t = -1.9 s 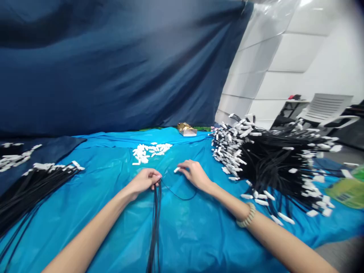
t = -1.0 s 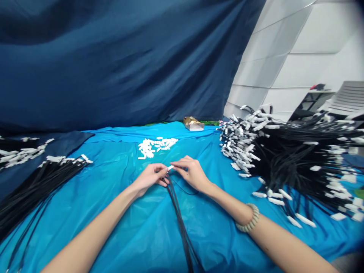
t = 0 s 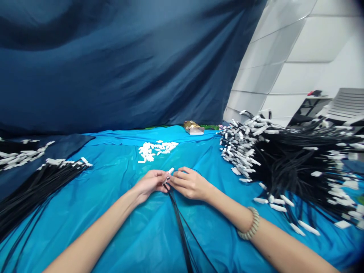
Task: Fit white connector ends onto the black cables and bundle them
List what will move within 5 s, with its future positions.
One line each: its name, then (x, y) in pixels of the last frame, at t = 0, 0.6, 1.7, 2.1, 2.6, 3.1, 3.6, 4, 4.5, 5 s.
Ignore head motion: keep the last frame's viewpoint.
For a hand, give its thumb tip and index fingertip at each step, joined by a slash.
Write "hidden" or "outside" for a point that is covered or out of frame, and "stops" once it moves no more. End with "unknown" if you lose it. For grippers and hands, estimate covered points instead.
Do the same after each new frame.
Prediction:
bunch of black cables: (177, 212) (178, 214) (180, 206) (182, 206) (182, 207) (182, 209) stops
white connector: (171, 171) (171, 171) (171, 169) (172, 168) (172, 169) (173, 169) (175, 172) (171, 169) (167, 165) (166, 164)
left hand: (172, 174)/(172, 180) (172, 174)/(172, 179) (173, 174)/(173, 176) (174, 174)/(174, 176) (174, 174)/(174, 178) (175, 174)/(175, 178) (177, 176)/(177, 181) (173, 174)/(173, 177) (169, 168)/(170, 172) (168, 169)/(169, 170)
right hand: (174, 186)/(172, 187) (174, 184)/(172, 185) (181, 173)/(178, 173) (184, 171)/(181, 174) (184, 170)/(182, 176) (183, 170)/(182, 176) (182, 172)/(184, 180) (183, 172)/(179, 165) (183, 185)/(181, 185) (183, 178)/(182, 180)

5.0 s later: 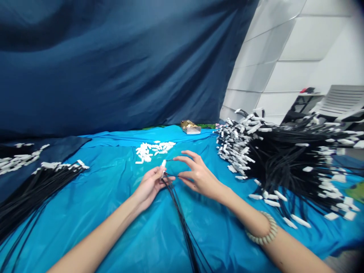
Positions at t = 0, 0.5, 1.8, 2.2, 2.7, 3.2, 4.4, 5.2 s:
white connector: (163, 164) (166, 166) (164, 165) (166, 166) (167, 166) (167, 166) (174, 171) (168, 167)
left hand: (165, 168)/(166, 170) (167, 170)/(170, 170) (166, 170)/(168, 170) (169, 171)/(169, 173) (170, 172)/(170, 173) (170, 172)/(170, 174) (175, 176)/(176, 180) (171, 172)/(171, 174)
right hand: (180, 177)/(179, 179) (177, 184)/(173, 182) (212, 142)/(208, 139) (189, 163)/(184, 159) (184, 168)/(181, 168) (185, 168)/(181, 169) (181, 173)/(184, 179) (185, 170)/(181, 168)

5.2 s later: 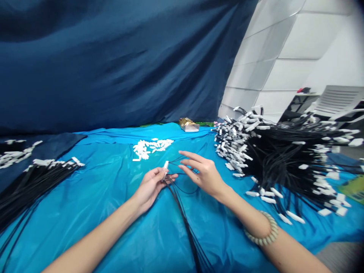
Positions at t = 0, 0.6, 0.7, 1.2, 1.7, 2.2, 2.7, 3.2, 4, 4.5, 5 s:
white connector: (166, 165) (165, 165) (165, 165) (165, 165) (167, 167) (165, 164) (165, 165) (173, 172) (165, 163) (162, 161) (161, 161)
left hand: (169, 170)/(168, 173) (167, 170)/(168, 171) (168, 170)/(169, 171) (168, 170)/(168, 172) (170, 171)/(169, 175) (167, 169)/(166, 173) (167, 170)/(167, 174) (173, 175)/(172, 179) (167, 169)/(168, 170) (164, 167)/(166, 168) (163, 166)/(166, 168)
right hand: (183, 169)/(179, 166) (175, 187)/(167, 182) (175, 186)/(168, 183) (185, 163)/(182, 161) (205, 148)/(202, 141) (186, 164)/(186, 167) (184, 165)/(185, 170) (180, 175)/(182, 178) (177, 182)/(175, 173) (178, 183)/(173, 181) (182, 173)/(179, 171)

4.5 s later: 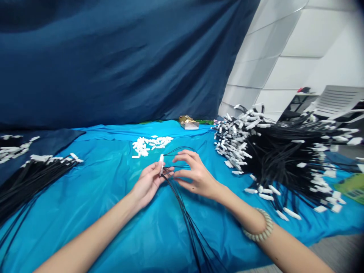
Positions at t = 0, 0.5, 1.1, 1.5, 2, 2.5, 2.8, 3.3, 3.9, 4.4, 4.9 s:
white connector: (162, 159) (161, 158) (165, 162) (164, 161) (165, 161) (165, 161) (166, 162) (174, 169) (164, 162) (168, 163) (165, 160)
left hand: (163, 165)/(165, 166) (163, 164)/(165, 165) (168, 168)/(169, 169) (167, 167)/(168, 169) (168, 168)/(168, 169) (168, 167)/(169, 170) (169, 168)/(169, 171) (175, 174)/(176, 179) (166, 167)/(168, 168) (169, 168)/(170, 171) (168, 167)/(168, 169)
right hand: (178, 180)/(173, 178) (182, 170)/(178, 169) (191, 160)/(188, 158) (185, 165)/(184, 165) (185, 164)/(184, 164) (185, 164)/(184, 165) (184, 165)/(184, 166) (183, 172)/(183, 176) (177, 185)/(171, 186) (216, 140)/(212, 136) (188, 161)/(187, 163)

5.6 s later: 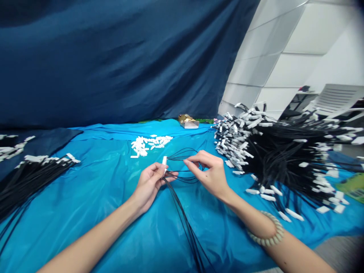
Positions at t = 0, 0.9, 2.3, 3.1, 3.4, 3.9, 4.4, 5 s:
white connector: (164, 161) (173, 168) (159, 159) (163, 160) (163, 160) (166, 161) stops
left hand: (167, 167)/(166, 170) (174, 173)/(174, 178) (161, 163)/(164, 164) (165, 165)/(168, 167) (166, 166)/(168, 167) (169, 169)/(170, 170) stops
right hand: (186, 162)/(186, 164) (182, 172)/(184, 178) (175, 182)/(168, 181) (177, 178)/(172, 177) (209, 143)/(206, 138) (183, 171)/(181, 170) (182, 173)/(180, 173) (182, 173)/(180, 174)

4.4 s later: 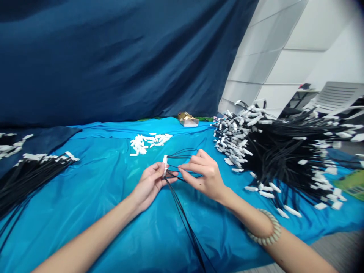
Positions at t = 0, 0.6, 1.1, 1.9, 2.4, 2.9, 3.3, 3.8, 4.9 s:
bunch of black cables: (177, 202) (177, 202) (177, 201) (177, 203) (180, 204) (182, 207) (179, 203) stops
right hand: (181, 171)/(179, 170) (181, 170)/(180, 172) (180, 170)/(177, 171) (178, 186)/(169, 185) (175, 189)/(167, 188) (173, 187)/(170, 189) (198, 149)/(194, 145) (183, 167)/(181, 167) (182, 167)/(182, 171)

